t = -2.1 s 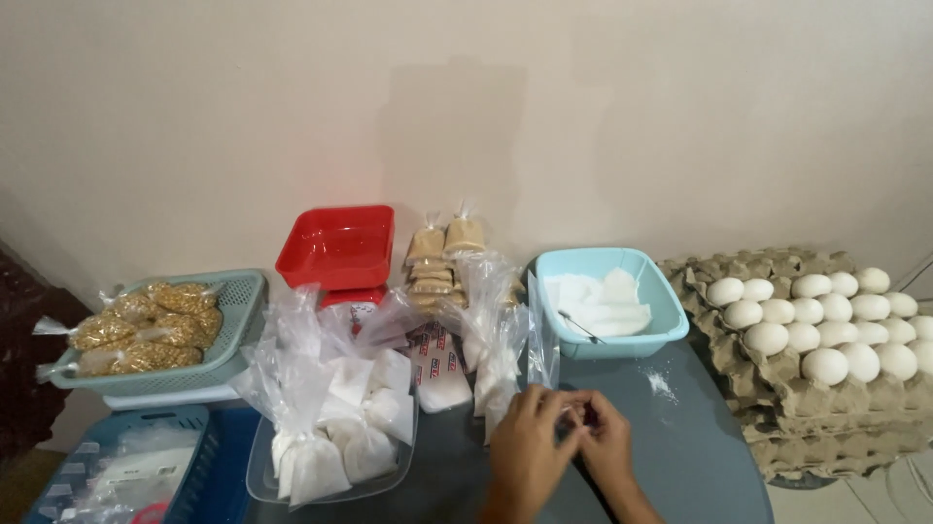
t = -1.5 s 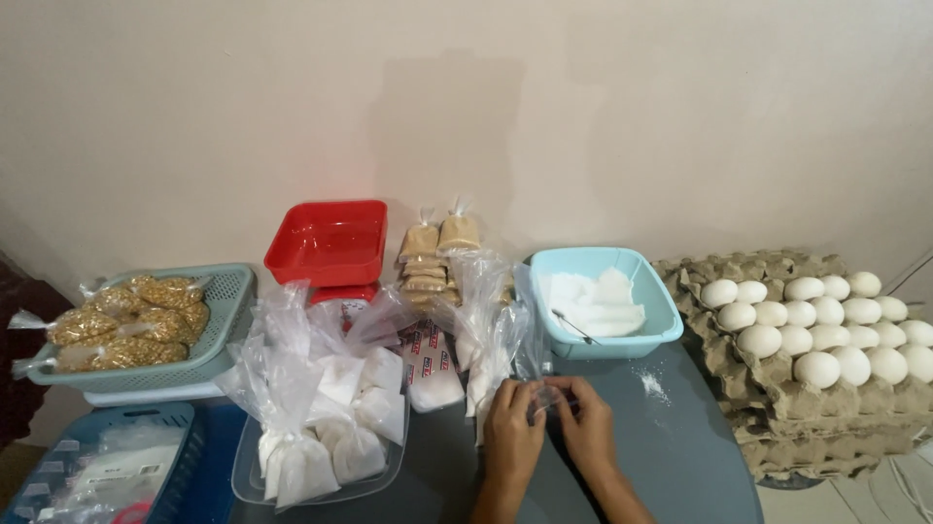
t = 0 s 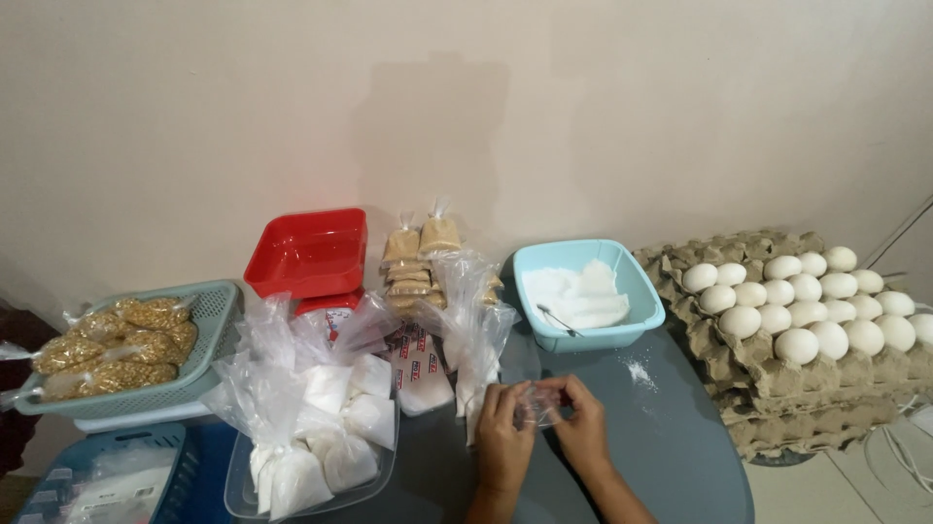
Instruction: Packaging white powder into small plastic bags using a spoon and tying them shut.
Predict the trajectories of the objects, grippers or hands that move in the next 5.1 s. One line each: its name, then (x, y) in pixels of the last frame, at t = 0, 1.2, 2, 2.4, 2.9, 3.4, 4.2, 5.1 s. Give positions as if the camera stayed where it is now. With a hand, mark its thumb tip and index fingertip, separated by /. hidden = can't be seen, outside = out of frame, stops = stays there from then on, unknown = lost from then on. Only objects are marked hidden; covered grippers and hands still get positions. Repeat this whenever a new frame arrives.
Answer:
left hand: (525, 404)/(530, 387) (531, 411)/(541, 399) (533, 408)/(543, 390) (514, 400)/(514, 384) (541, 417)/(546, 402) (529, 399)/(530, 393) (525, 404)/(534, 390) (535, 409)/(536, 398)
right hand: (545, 401)/(537, 390) (554, 393)/(546, 383) (560, 403)/(543, 384) (537, 404)/(534, 397) (564, 393)/(559, 384) (550, 394)/(556, 393) (553, 396)/(548, 390) (558, 391)/(555, 381)

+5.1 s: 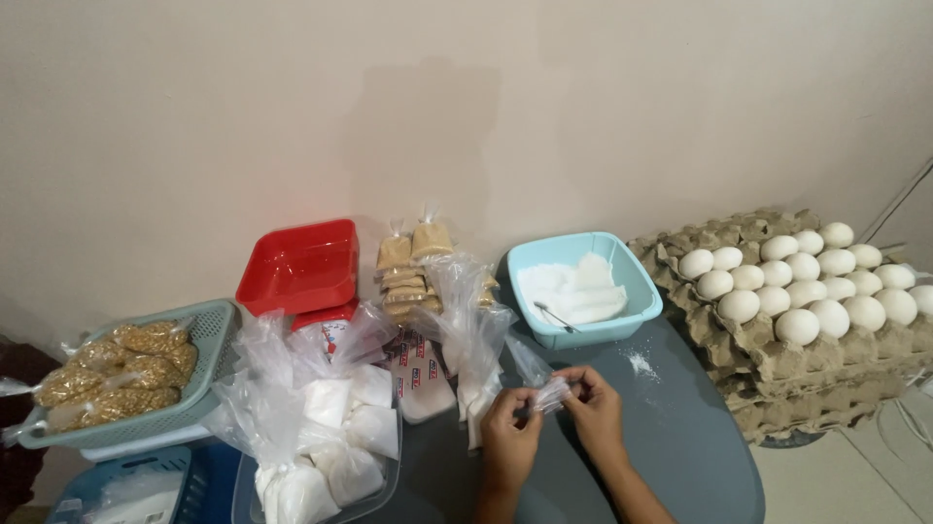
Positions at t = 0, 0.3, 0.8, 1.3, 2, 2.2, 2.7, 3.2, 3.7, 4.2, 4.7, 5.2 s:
left hand: (536, 408)/(537, 397) (515, 397)/(518, 385) (520, 405)/(521, 389) (517, 404)/(523, 385) (537, 394)/(533, 383) (538, 384)/(527, 379) (528, 380)/(520, 380) (555, 399)/(527, 391) (537, 404)/(527, 398) (548, 414)/(541, 405) (539, 407)/(531, 398) (542, 408)/(539, 404)
right hand: (558, 388)/(555, 378) (541, 403)/(545, 395) (547, 399)/(551, 400) (545, 401)/(544, 394) (557, 386)/(565, 381) (566, 382)/(574, 374) (577, 380)/(578, 373) (558, 397)/(572, 376) (543, 403)/(543, 377) (560, 393)/(558, 377) (547, 407)/(550, 379) (561, 389)/(563, 375)

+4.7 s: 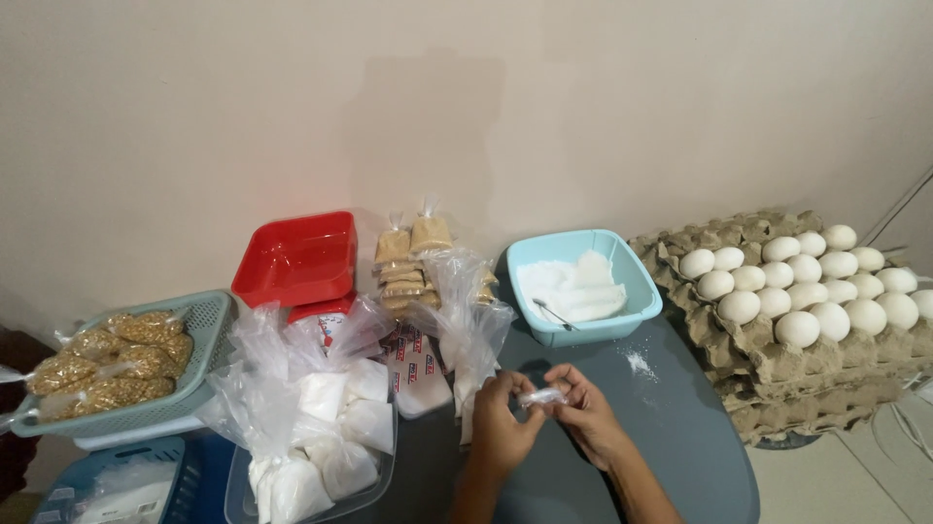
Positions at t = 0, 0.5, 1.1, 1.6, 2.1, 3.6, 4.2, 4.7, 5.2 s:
long metal spoon: (553, 311) (553, 311) (553, 311) (553, 311) (553, 311) (553, 311) (553, 311) (551, 310) (612, 310)
left hand: (537, 407)/(529, 397) (540, 408)/(537, 403) (532, 410)/(533, 404) (549, 417)/(543, 415) (531, 407)/(541, 404) (538, 407)/(539, 390) (529, 406)/(530, 391) (533, 405)/(533, 392) (534, 403)/(532, 380)
right hand: (545, 406)/(549, 379) (559, 389)/(562, 374) (559, 393)/(548, 389) (566, 390)/(554, 377) (549, 389)/(542, 370) (552, 396)/(550, 376) (566, 365)/(587, 340) (563, 319)/(556, 299) (674, 316)/(654, 303)

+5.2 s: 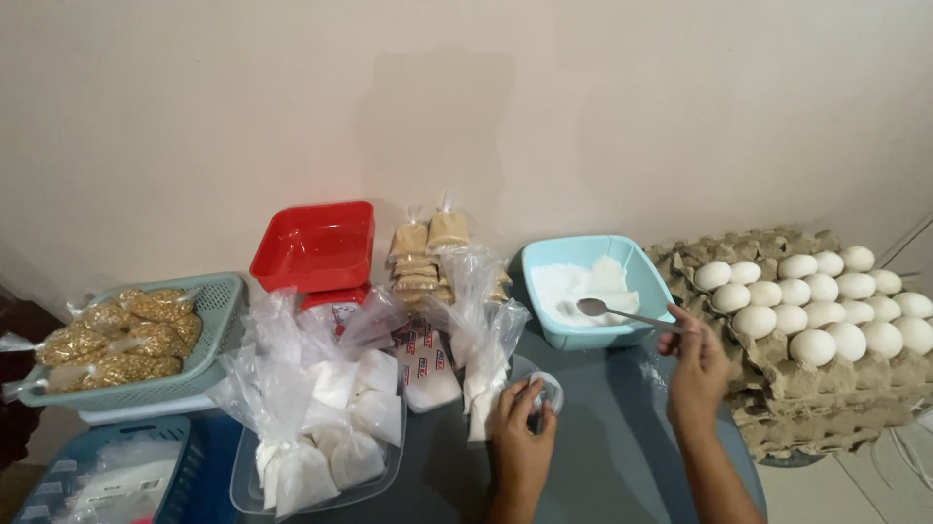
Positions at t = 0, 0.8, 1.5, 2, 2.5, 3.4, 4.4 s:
long metal spoon: (630, 316) (584, 412) (573, 424) (586, 396) (584, 403) (604, 281) (597, 313)
right hand: (694, 325)/(674, 312) (609, 432)/(597, 423) (602, 451)/(584, 437) (624, 407)/(605, 403) (622, 417)/(607, 413) (629, 269)/(614, 274) (633, 303)/(611, 307)

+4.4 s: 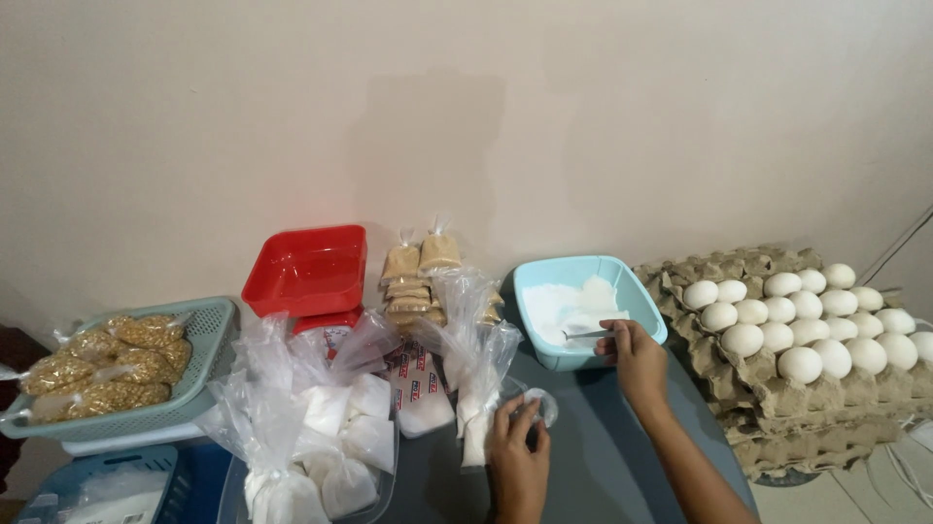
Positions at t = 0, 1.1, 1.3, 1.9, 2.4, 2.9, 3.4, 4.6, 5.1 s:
long metal spoon: (589, 333) (617, 330) (617, 348) (601, 397) (589, 397) (571, 404) (571, 408) (592, 331) (610, 333)
right hand: (623, 323)/(603, 327) (684, 328)/(658, 326) (697, 341)/(667, 342) (670, 377)/(641, 386) (627, 376)/(607, 391) (602, 409)/(586, 408) (603, 413)/(591, 411) (632, 321)/(609, 326) (670, 332)/(645, 330)

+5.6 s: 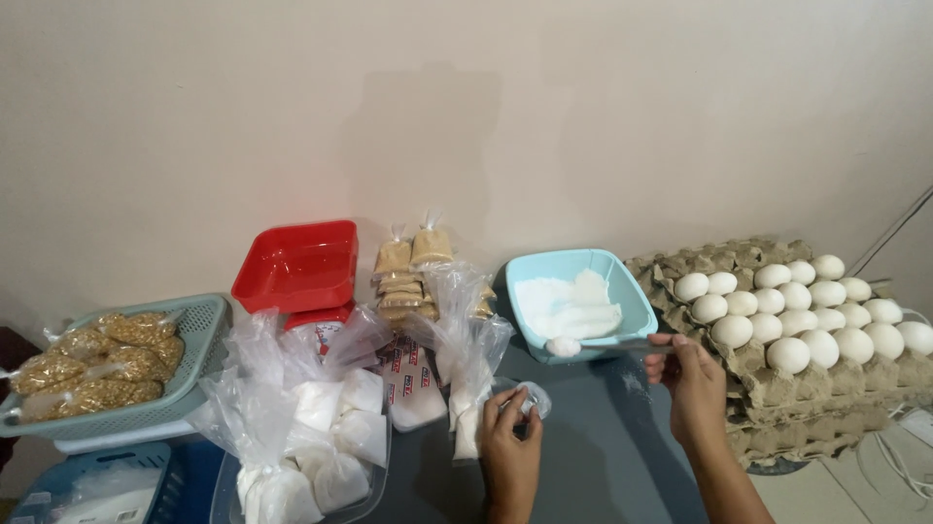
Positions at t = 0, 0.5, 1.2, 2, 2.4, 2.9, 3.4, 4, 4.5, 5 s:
long metal spoon: (606, 346) (590, 389) (552, 396) (640, 305) (581, 316) (588, 319) (609, 333) (609, 366) (587, 391) (553, 395)
right hand: (679, 339)/(652, 339) (653, 371)/(626, 378) (571, 396)/(560, 400) (674, 296)/(654, 299) (611, 302)/(593, 311) (642, 312)/(619, 314) (670, 333)/(647, 328) (683, 359)/(656, 358) (651, 372)/(625, 380) (575, 399)/(560, 400)

